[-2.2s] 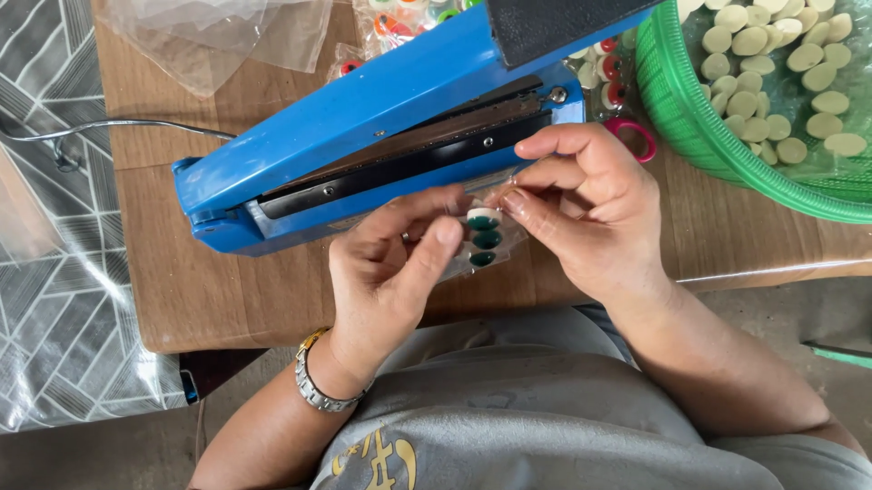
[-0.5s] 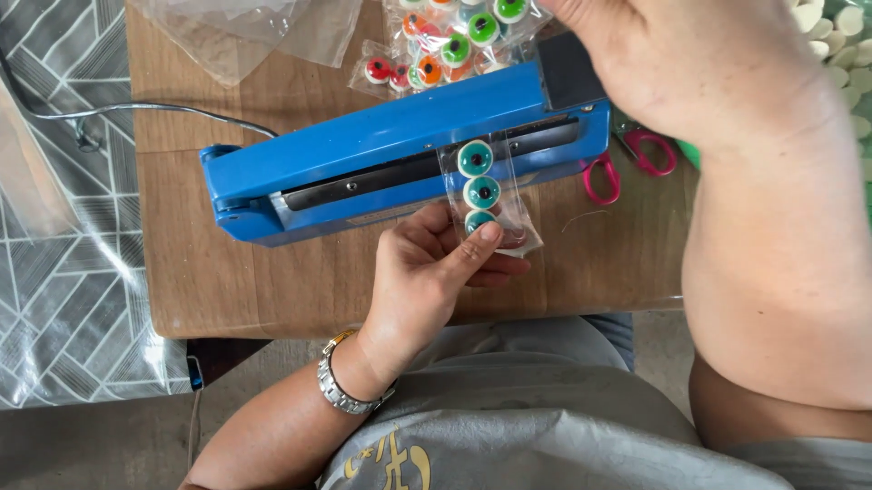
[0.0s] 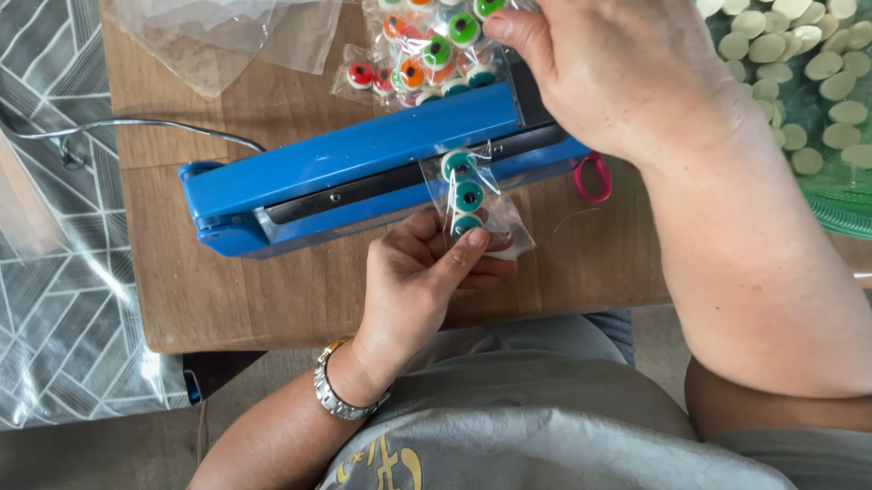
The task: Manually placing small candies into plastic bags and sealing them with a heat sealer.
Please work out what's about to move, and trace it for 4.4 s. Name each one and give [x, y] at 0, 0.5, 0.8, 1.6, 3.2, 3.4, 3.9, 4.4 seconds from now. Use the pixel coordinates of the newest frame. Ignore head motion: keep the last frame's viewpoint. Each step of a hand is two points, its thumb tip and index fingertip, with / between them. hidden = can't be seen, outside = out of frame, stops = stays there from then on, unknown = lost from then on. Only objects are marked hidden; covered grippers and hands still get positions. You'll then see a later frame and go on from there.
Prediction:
blue heat sealer: hidden [391, 171] [393, 169] [398, 169] [402, 143] [394, 140] stops

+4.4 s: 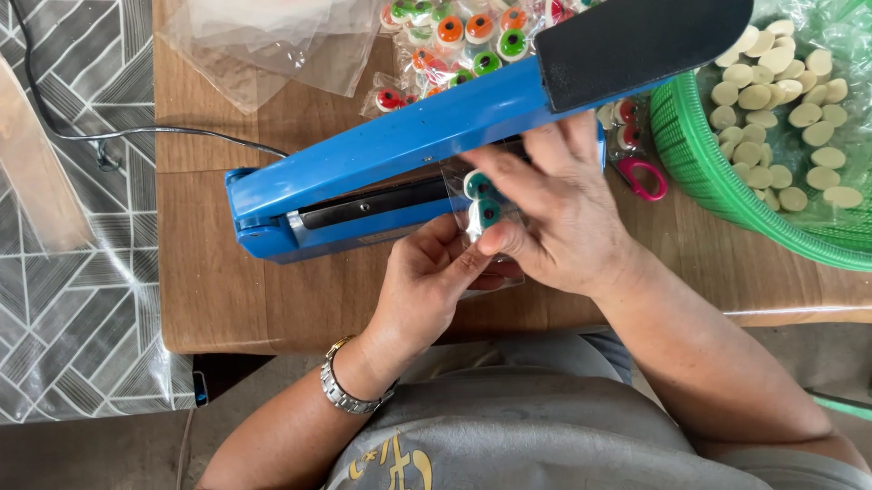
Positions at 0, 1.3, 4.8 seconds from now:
left hand: [488, 245]/[497, 229] [498, 228]/[513, 226] [438, 489]/[434, 421]
right hand: [494, 251]/[452, 140] [505, 146]/[548, 182] [556, 255]/[547, 245]

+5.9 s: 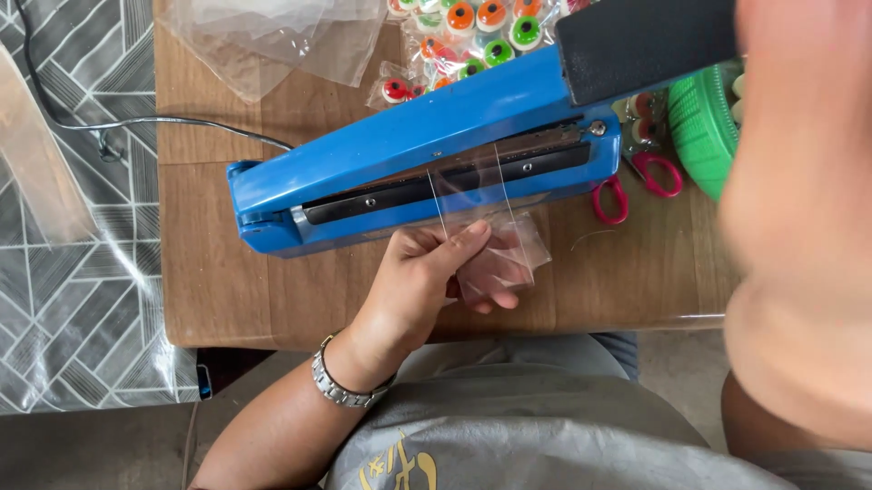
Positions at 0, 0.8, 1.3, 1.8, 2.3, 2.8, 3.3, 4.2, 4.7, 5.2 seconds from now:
blue heat sealer: hidden hidden [426, 179] [432, 177] [429, 176] [431, 169] [430, 155] stops
small clear plastic bag: [477, 222] [479, 230] [479, 226] [482, 224] [478, 227] [480, 226] [477, 227] [477, 228] [500, 222] [526, 275]
left hand: [486, 226]/[518, 250] [485, 224]/[517, 246] [502, 252]/[516, 247] [492, 260]/[505, 242] [491, 255]/[507, 243] [475, 232]/[501, 240] [480, 234]/[507, 250] [478, 235]/[502, 236] [512, 241]/[512, 153] [519, 274]/[515, 263]

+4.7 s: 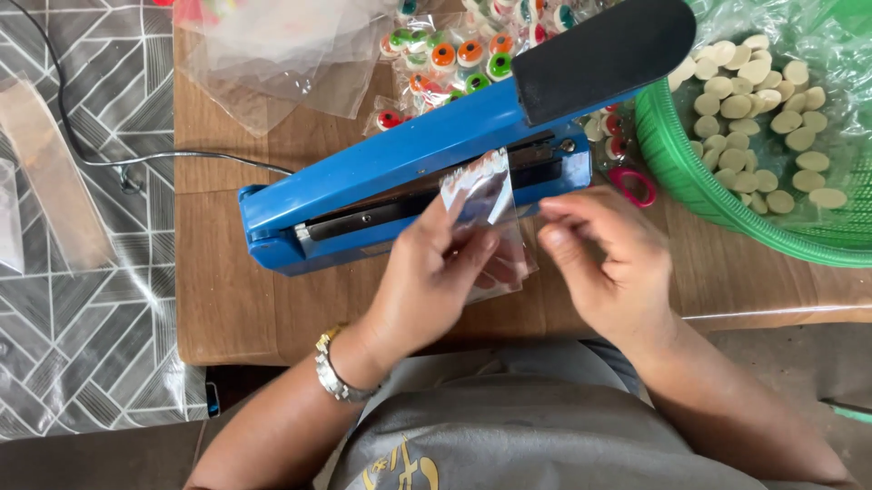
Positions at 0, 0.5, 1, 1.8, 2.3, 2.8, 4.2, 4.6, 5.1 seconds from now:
small clear plastic bag: [485, 220] [512, 268] [528, 305] [530, 301] [575, 286] [583, 257] [563, 261] [556, 276] [545, 265]
green eyeball candy: hidden hidden [729, 195] [729, 195] [729, 195] [731, 191] [600, 230] [587, 230] [557, 229]
left hand: [496, 237]/[493, 159] [504, 266]/[500, 257] [520, 305]/[521, 303] [520, 284]/[531, 286] [574, 264]/[568, 267] [583, 240]/[586, 239] [583, 259]/[584, 242] [577, 249]/[580, 234] [563, 249]/[566, 223]
right hand: [541, 232]/[540, 209] [529, 274]/[535, 275] [536, 286]/[557, 289] [768, 131]/[741, 122] [764, 153]/[736, 138] [753, 210]/[727, 192] [607, 251]/[600, 223] [589, 254]/[586, 227] [563, 248]/[569, 230]

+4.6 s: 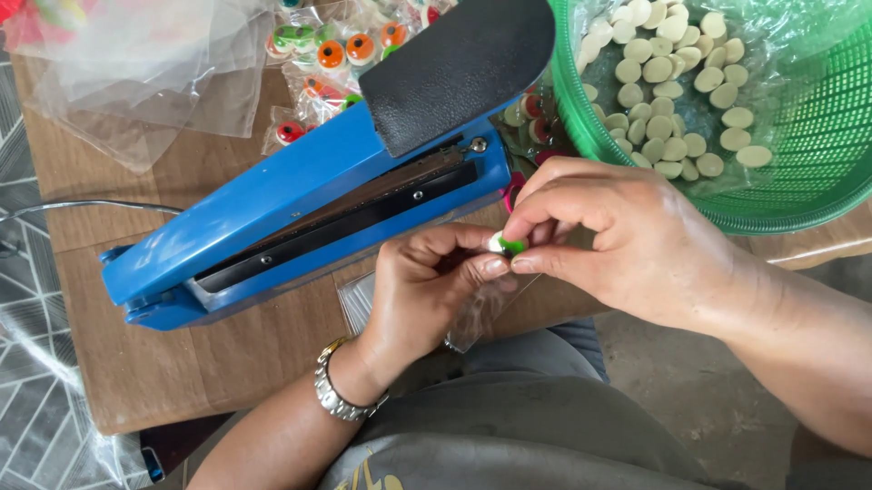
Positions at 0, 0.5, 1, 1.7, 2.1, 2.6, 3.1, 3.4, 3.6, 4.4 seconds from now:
small clear plastic bag: [484, 297] [471, 286] [495, 269] [458, 277] [478, 292] [496, 284] [508, 295] [504, 287] [507, 278] [471, 270]
green eyeball candy: [507, 245] [474, 249] [497, 254] [474, 265] [488, 281] [503, 279] [503, 285] [498, 279] [501, 270] hidden
green eyeball candy: hidden hidden hidden hidden hidden hidden hidden [664, 153] [659, 170] [484, 260]
left hand: [503, 264]/[505, 244] [489, 264]/[489, 235] [501, 282]/[498, 234] [495, 293]/[485, 237] [503, 310]/[497, 236] [504, 312]/[502, 257] [509, 308]/[514, 269] [506, 305]/[510, 263] [510, 294]/[508, 235] [495, 283]/[485, 228]
right hand: [513, 270]/[505, 243] [485, 269]/[487, 249] [518, 252]/[514, 245] [471, 286]/[483, 274] [498, 285]/[504, 293] [555, 276]/[549, 263] [624, 188]/[642, 189] [684, 151]/[651, 145] [668, 172]/[645, 144] [491, 269]/[490, 244]

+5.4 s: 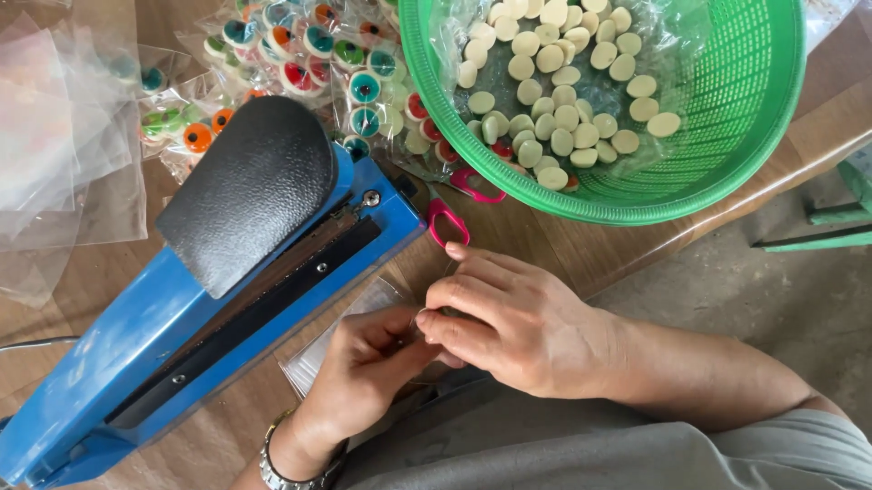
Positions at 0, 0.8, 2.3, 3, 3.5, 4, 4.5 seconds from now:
small clear plastic bag: [420, 340] [435, 353] [447, 329] [439, 326] [429, 332] [430, 338] [411, 336]
green eyeball candy: hidden [432, 346] [445, 316] [438, 311] hidden hidden hidden
green eyeball candy: hidden hidden hidden [534, 77] [429, 303] [436, 309] [399, 319]
left hand: [443, 341]/[451, 346] [461, 359]/[466, 348] [453, 342]/[459, 321] [448, 335]/[458, 305] [444, 326]/[449, 285] [447, 329]/[450, 290] [430, 318]/[425, 294]
right hand: [430, 325]/[430, 324] [441, 322]/[441, 331] [506, 133]/[490, 122] [548, 86]/[512, 64] [454, 303]/[414, 296] [441, 331]/[429, 308] [419, 319]/[405, 303]

